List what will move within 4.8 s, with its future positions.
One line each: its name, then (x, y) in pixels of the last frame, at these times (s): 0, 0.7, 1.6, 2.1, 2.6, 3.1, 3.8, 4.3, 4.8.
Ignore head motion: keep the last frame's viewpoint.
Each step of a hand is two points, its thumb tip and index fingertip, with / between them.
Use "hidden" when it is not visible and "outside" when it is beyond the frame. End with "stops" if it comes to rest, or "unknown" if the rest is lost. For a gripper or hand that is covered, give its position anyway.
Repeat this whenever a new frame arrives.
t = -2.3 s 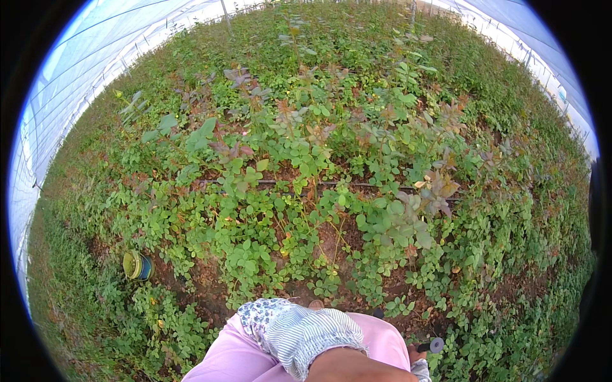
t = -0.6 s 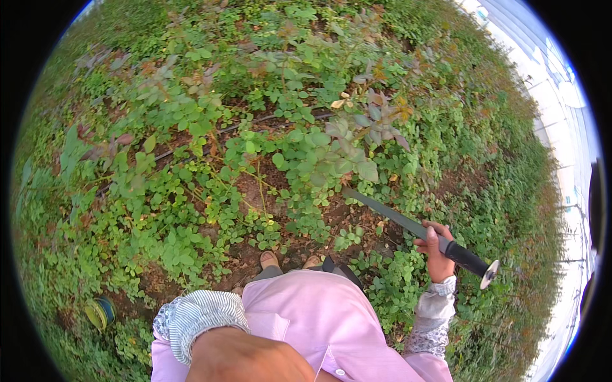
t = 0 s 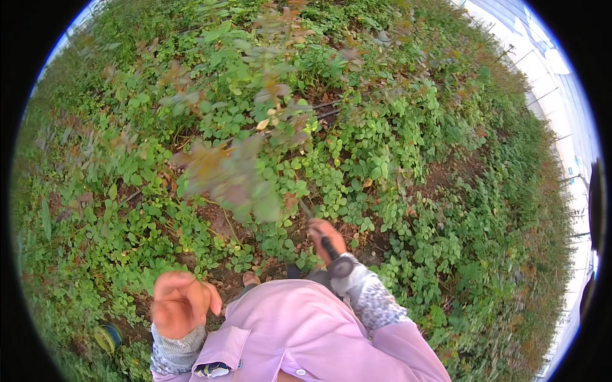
long metal weeding tool with black grip: (312, 218) (312, 214) (294, 215) (319, 176) (315, 175) (311, 177) stops
left hand: (156, 312)/(195, 286) (333, 264)/(327, 259) (286, 268)/(287, 261) (322, 220)/(318, 221) (326, 212)/(319, 215) (325, 204)/(316, 210) (323, 200)/(313, 204) (329, 195)/(317, 201) (329, 195)/(317, 202)
right hand: (312, 232)/(311, 223) (296, 245)/(287, 232) (311, 188)/(309, 176) (285, 164)/(286, 150) (304, 156)/(302, 150) (296, 171)/(285, 159) (302, 171)/(295, 160) (286, 153)/(284, 154) (269, 156)/(270, 162)

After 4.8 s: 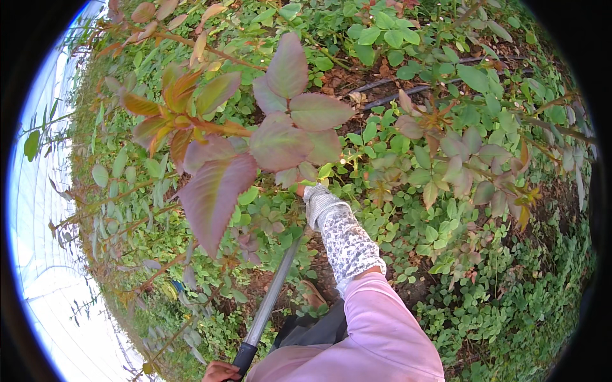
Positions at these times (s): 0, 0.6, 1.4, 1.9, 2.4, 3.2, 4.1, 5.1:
long metal weeding tool with black grip: (272, 297) (264, 305) (225, 331) (228, 337) (240, 333) stops
left hand: outside/(229, 374) (233, 377)/(233, 369) (227, 360)/(224, 358) (230, 358)/(227, 357) (232, 358)/(229, 357) (244, 366)/(240, 365) (248, 373)/(243, 371) (254, 376)/(247, 374)
right hand: (292, 173)/(298, 175) (316, 174)/(321, 174) (263, 207)/(270, 183) (275, 175)/(286, 171) (399, 190)/(398, 186) (394, 210)/(394, 199) (413, 194)/(415, 187) (399, 133)/(415, 98)

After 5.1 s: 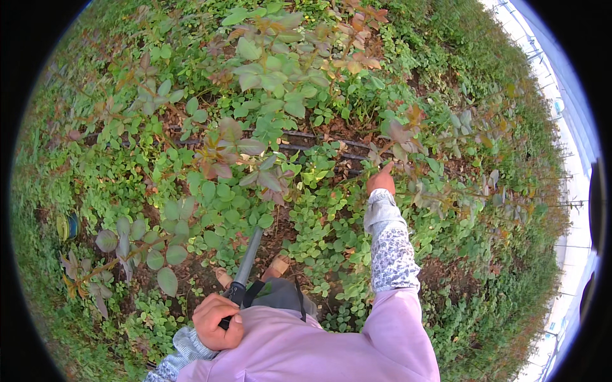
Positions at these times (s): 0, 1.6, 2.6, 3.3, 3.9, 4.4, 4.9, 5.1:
long metal weeding tool with black grip: (249, 260) (276, 232) (284, 223) (285, 223) (269, 254) (256, 277) (222, 322) (154, 350)
left hand: (239, 315)/(234, 310) (241, 313)/(247, 303) (257, 303)/(259, 293) (246, 296)/(246, 289) (245, 289)/(243, 285) (252, 312)/(252, 301) (218, 345)/(219, 340) (125, 361)/(121, 358)
right hand: (376, 175)/(394, 163) (400, 188)/(400, 186) (398, 190)/(399, 194) (412, 232)/(412, 236) (357, 205)/(367, 200) (294, 240)/(304, 230) (294, 274)/(297, 267) (287, 285)/(289, 278)

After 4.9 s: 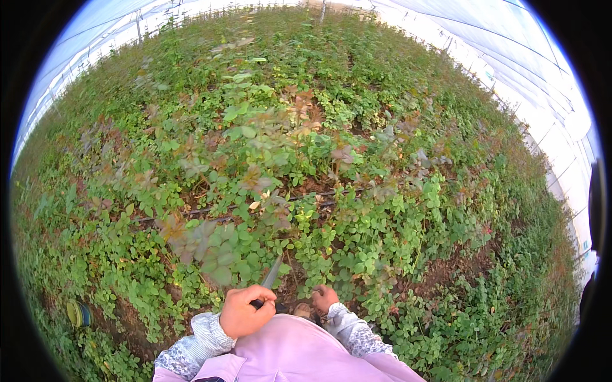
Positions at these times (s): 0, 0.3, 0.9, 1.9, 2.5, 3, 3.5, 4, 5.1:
long metal weeding tool with black grip: (272, 276) (221, 299) (174, 297) (259, 220) (254, 238) (255, 227) (257, 219) (255, 221) (256, 213)
left hand: (270, 301)/(271, 296) (186, 329)/(183, 326) (83, 335)/(83, 331) (240, 265)/(236, 261) (246, 258)/(241, 265) (243, 238)/(233, 236) (239, 231)/(230, 230) (234, 232)/(226, 231) (231, 230)/(225, 228)
right hand: (314, 293)/(315, 288) (312, 305)/(312, 301) (321, 303)/(319, 301) (309, 195)/(308, 196) (315, 154)/(314, 157) (304, 144)/(310, 144) (304, 144)/(312, 146) (315, 146)/(317, 146) (314, 149)/(314, 150)

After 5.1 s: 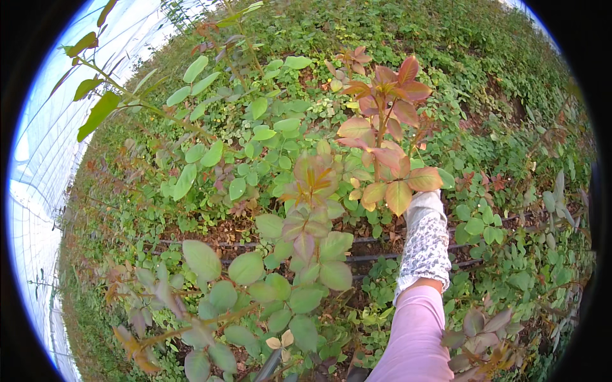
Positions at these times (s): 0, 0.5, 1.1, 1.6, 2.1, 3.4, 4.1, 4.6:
long metal weeding tool with black grip: (270, 366) outside outside outside hidden outside outside hidden
right hand: (413, 162)/(412, 162) (409, 208)/(414, 207) outside/(379, 380) outside outside (528, 301)/(543, 289) (527, 312)/(526, 308) (519, 286)/(515, 290)

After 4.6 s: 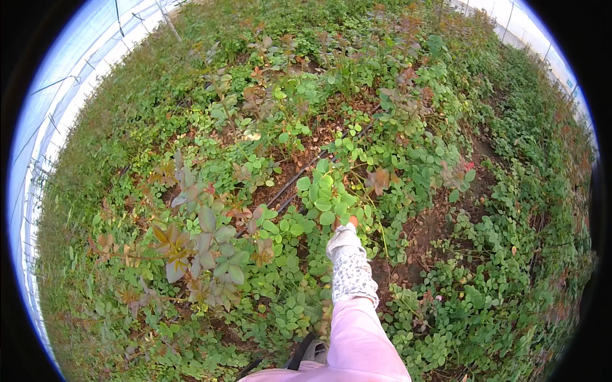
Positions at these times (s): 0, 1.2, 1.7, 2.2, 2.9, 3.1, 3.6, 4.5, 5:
long metal weeding tool with black grip: hidden outside hidden hidden (404, 218) (411, 171) (371, 137) (379, 124) (378, 121)
right hand: (336, 215)/(336, 222) (322, 244)/(328, 246) (266, 329)/(275, 339) outside (369, 297)/(362, 283) (406, 226)/(406, 225) (377, 180)/(379, 174) (390, 164)/(392, 153) (390, 152)/(392, 143)

